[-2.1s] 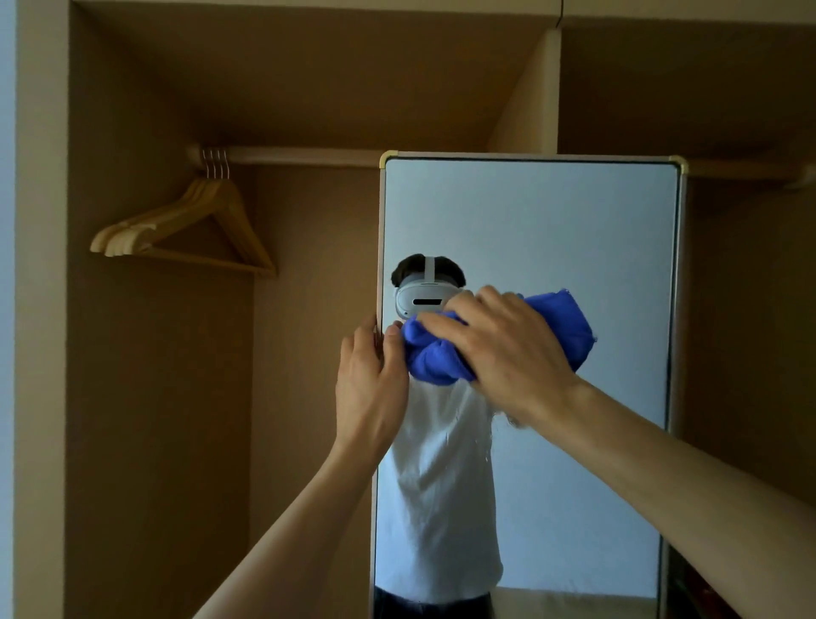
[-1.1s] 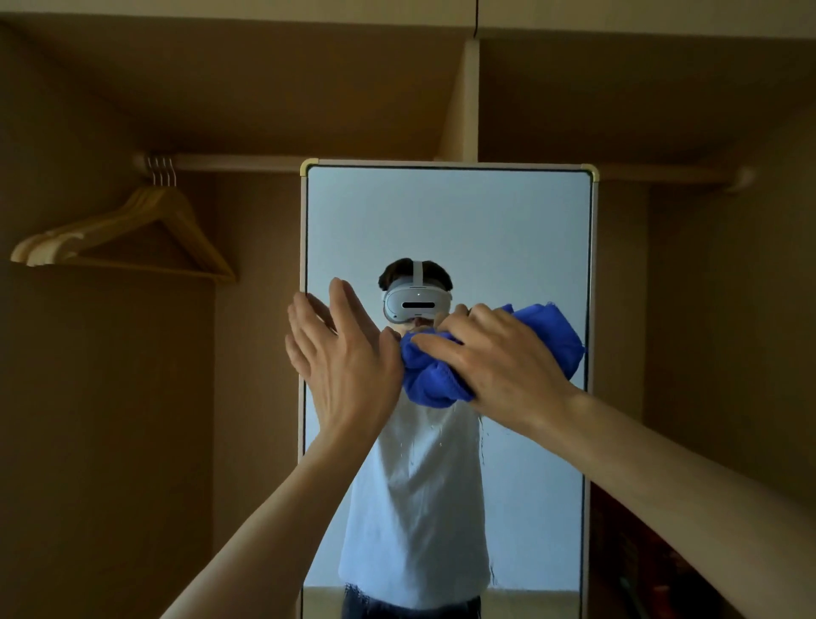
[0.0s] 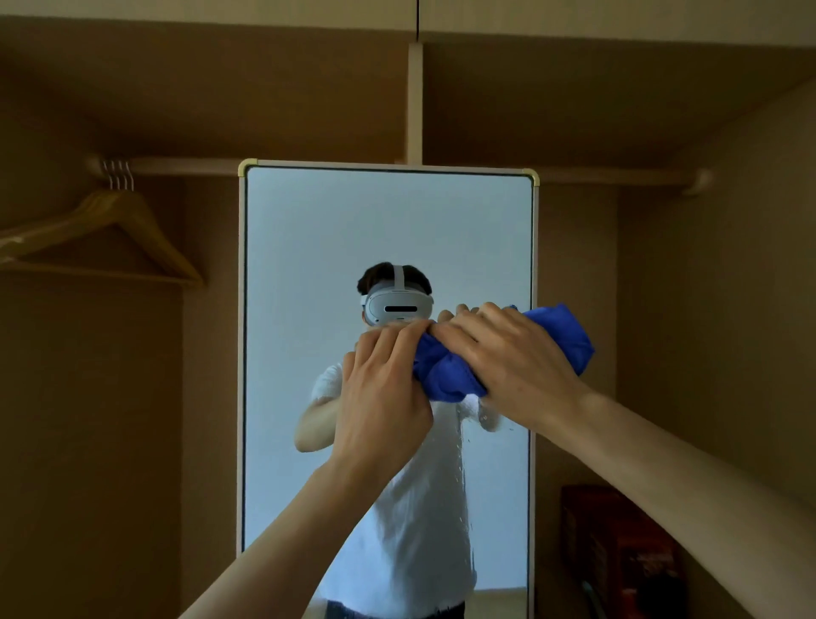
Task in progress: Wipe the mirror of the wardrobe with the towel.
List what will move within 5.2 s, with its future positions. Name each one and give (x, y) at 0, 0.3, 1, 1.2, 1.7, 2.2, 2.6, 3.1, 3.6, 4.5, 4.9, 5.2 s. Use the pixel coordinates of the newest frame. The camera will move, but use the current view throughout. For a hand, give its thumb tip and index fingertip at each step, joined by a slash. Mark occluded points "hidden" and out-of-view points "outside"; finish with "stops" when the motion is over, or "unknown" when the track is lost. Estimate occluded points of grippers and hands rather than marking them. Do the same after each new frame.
blue towel: (501, 354) (529, 283) (536, 382) (506, 390) (492, 394) (503, 359) (498, 354) (376, 352) (283, 379) (295, 320) (310, 412) (322, 351)
left hand: (406, 382)/(429, 326) (459, 324)/(453, 257) (451, 406)/(467, 354) (434, 393)/(443, 347) (296, 413)/(256, 360) (286, 386)/(232, 337) (301, 359)/(236, 314) (269, 363)/(236, 313) (204, 381)/(246, 369) (167, 351)/(230, 335) (159, 353)/(238, 350) (173, 372)/(237, 364)
right hand: (467, 350)/(439, 331) (483, 288)/(466, 262) (494, 379)/(481, 345) (509, 384)/(498, 347) (483, 376)/(488, 349) (516, 327)/(526, 320) (511, 320)/(529, 311) (372, 320)/(385, 301) (277, 356)/(269, 336) (275, 304)/(272, 276) (284, 407)/(264, 370) (300, 345)/(279, 320)

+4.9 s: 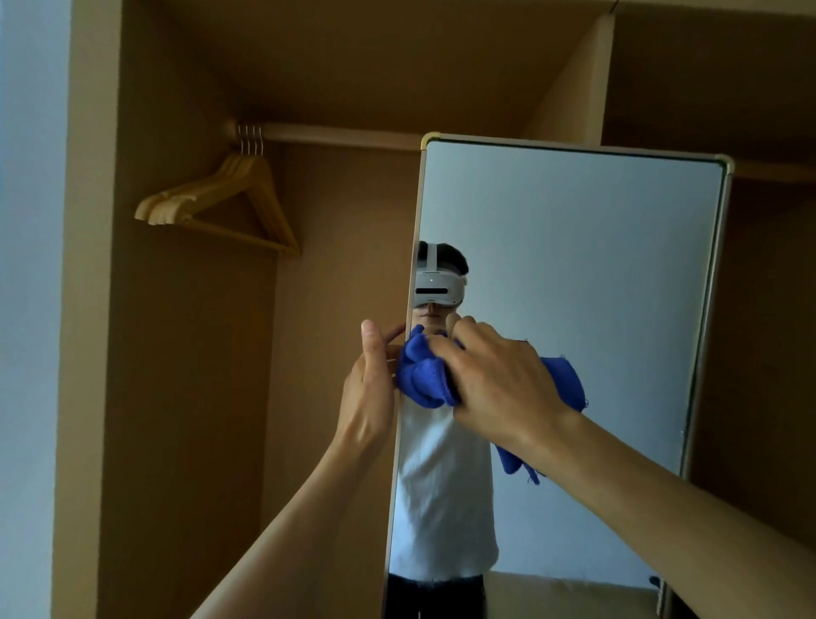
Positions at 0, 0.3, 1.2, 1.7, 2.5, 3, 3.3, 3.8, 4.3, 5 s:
blue towel: (485, 387) (500, 329) (525, 332) (527, 441) (589, 420) (627, 383) (651, 355) (652, 437) (709, 366) (677, 464)
left hand: (366, 317)/(417, 321) (369, 337)/(413, 335) (397, 375)/(417, 366) (431, 419)/(404, 372) (460, 401)/(403, 367) (471, 398)/(413, 360) (482, 400)/(425, 361) (548, 423)/(532, 371) (643, 385)/(636, 328) (583, 446)/(586, 390)
right hand: (457, 380)/(435, 342) (477, 321)/(454, 294) (498, 326)/(478, 305) (491, 448)/(471, 412) (556, 417)/(530, 388) (602, 365)/(576, 350) (621, 343)/(593, 323) (611, 432)/(584, 396) (674, 352)/(654, 326) (661, 439)/(665, 412)

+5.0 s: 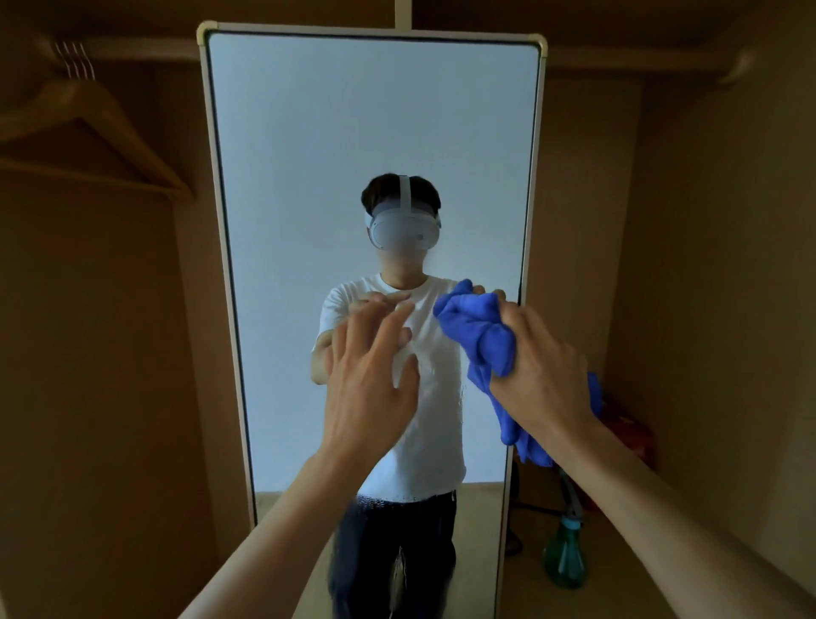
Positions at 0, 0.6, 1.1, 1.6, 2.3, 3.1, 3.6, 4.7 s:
blue towel: (501, 366) (495, 329) (407, 330) (272, 344) (325, 345) (488, 339) (342, 348) (308, 439)
left hand: (402, 357)/(403, 303) (303, 315)/(243, 264) (281, 321)/(217, 262) (209, 311)/(241, 289) (229, 320)/(228, 296) (243, 338)/(224, 302) (213, 346)/(227, 311) (208, 383)/(249, 375)
right hand: (489, 344)/(495, 319) (500, 296)/(516, 292) (411, 299)/(419, 301) (274, 332)/(288, 298) (326, 318)/(331, 301) (504, 323)/(522, 302) (343, 323)/(350, 318) (280, 438)/(263, 406)

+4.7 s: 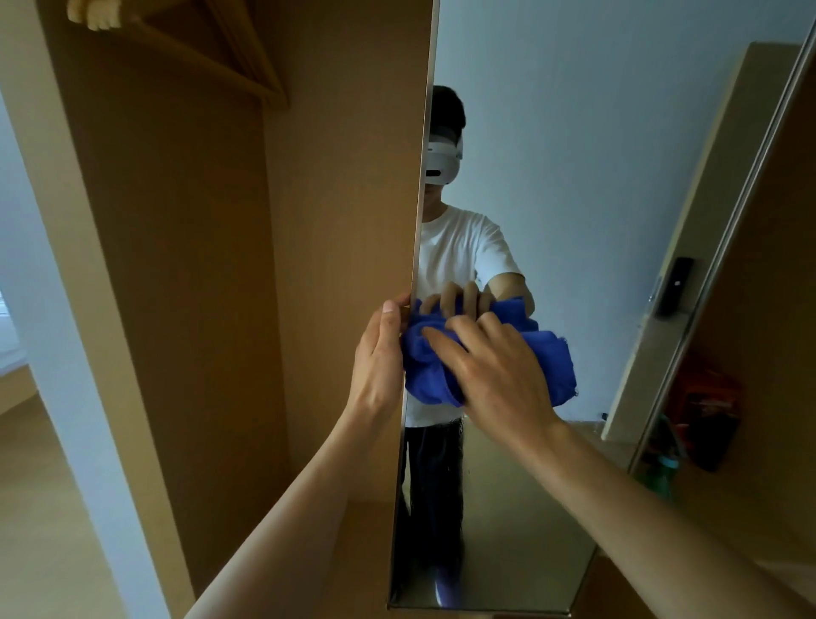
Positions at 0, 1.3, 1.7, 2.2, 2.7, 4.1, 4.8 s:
blue towel: (487, 365) (489, 394) (527, 334) (556, 343) (566, 372) (697, 299) (667, 402)
left hand: (387, 303)/(415, 298) (404, 327)/(416, 313) (423, 340)/(428, 316) (456, 365)/(414, 320) (462, 373)/(411, 326) (460, 384)/(406, 341) (457, 383)/(404, 344)
right hand: (454, 362)/(439, 329) (446, 396)/(438, 360) (501, 319)/(483, 289) (525, 332)/(507, 307) (545, 361)/(518, 334) (665, 287)/(649, 257) (643, 400)/(622, 368)

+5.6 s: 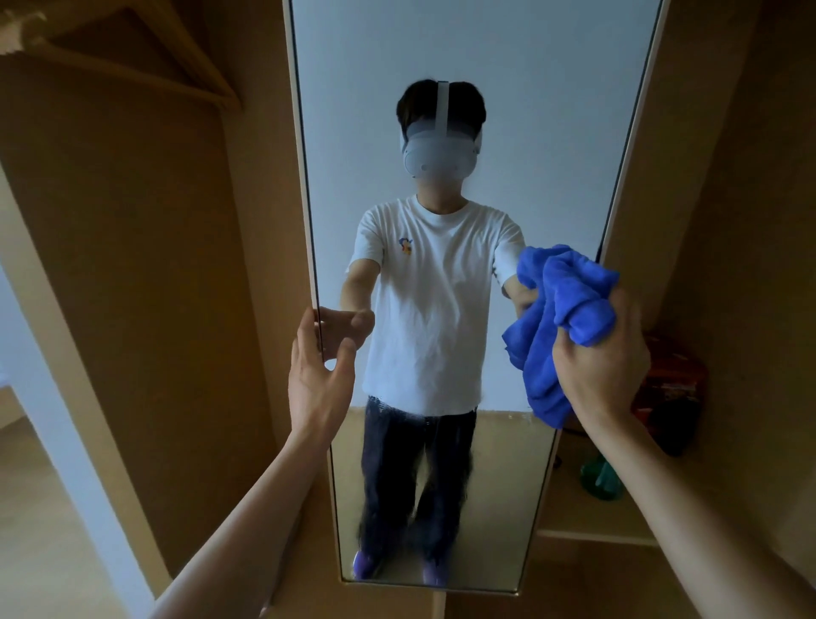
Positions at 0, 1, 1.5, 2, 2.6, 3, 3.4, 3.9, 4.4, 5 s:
blue towel: (562, 329) (323, 349) (413, 348) (569, 347) (491, 342) (367, 349) (356, 367) (380, 367) (380, 456) (412, 362)
left hand: (344, 340)/(309, 305) (292, 325)/(335, 338) (332, 333)/(317, 313) (340, 340)/(312, 318) (318, 342)/(310, 317) (303, 340)/(316, 321) (290, 342)/(317, 331) (290, 350)/(329, 347) (295, 357)/(333, 361) (303, 373)/(328, 355)
right hand: (566, 310)/(586, 306) (316, 331)/(339, 311) (414, 323)/(429, 297) (621, 339)/(644, 341) (482, 332)/(507, 314) (373, 340)/(383, 314) (347, 344)/(341, 324) (348, 365)/(342, 331) (350, 459)/(343, 431) (390, 356)/(374, 325)

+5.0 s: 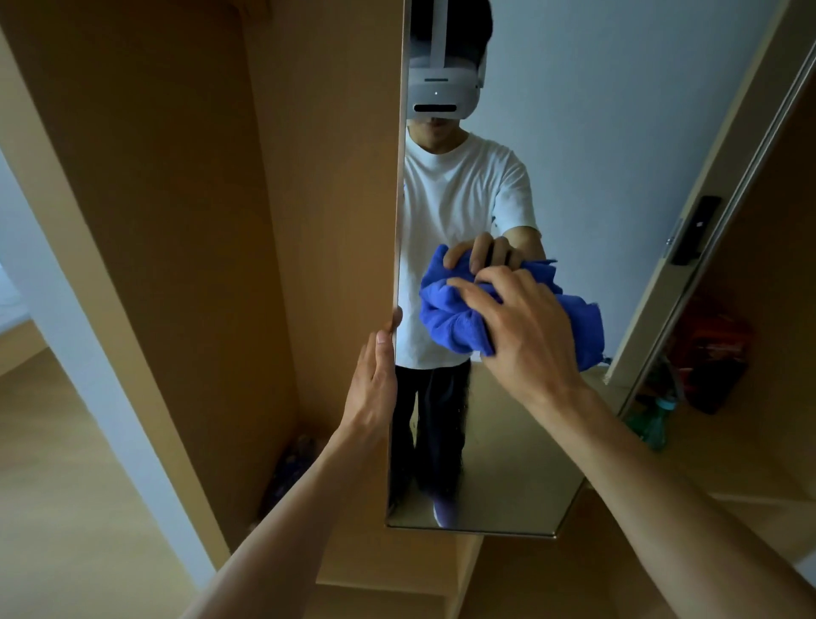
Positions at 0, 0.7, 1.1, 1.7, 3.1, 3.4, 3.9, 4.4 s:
blue towel: (507, 320) (494, 414) (547, 345) (542, 406) (597, 416) (669, 349) (641, 397) (622, 420)
left hand: (380, 328)/(398, 310) (397, 347)/(398, 332) (419, 363)/(392, 342) (446, 381)/(390, 351) (445, 388)/(384, 355) (443, 390)/(385, 357) (441, 392)/(385, 358) (437, 396)/(384, 360)
right hand: (483, 313)/(463, 279) (462, 420)/(448, 382) (514, 337)/(499, 304) (509, 410)/(494, 375) (570, 411)/(547, 384) (646, 343)/(614, 308) (613, 395)/(600, 363) (623, 417)/(624, 379)

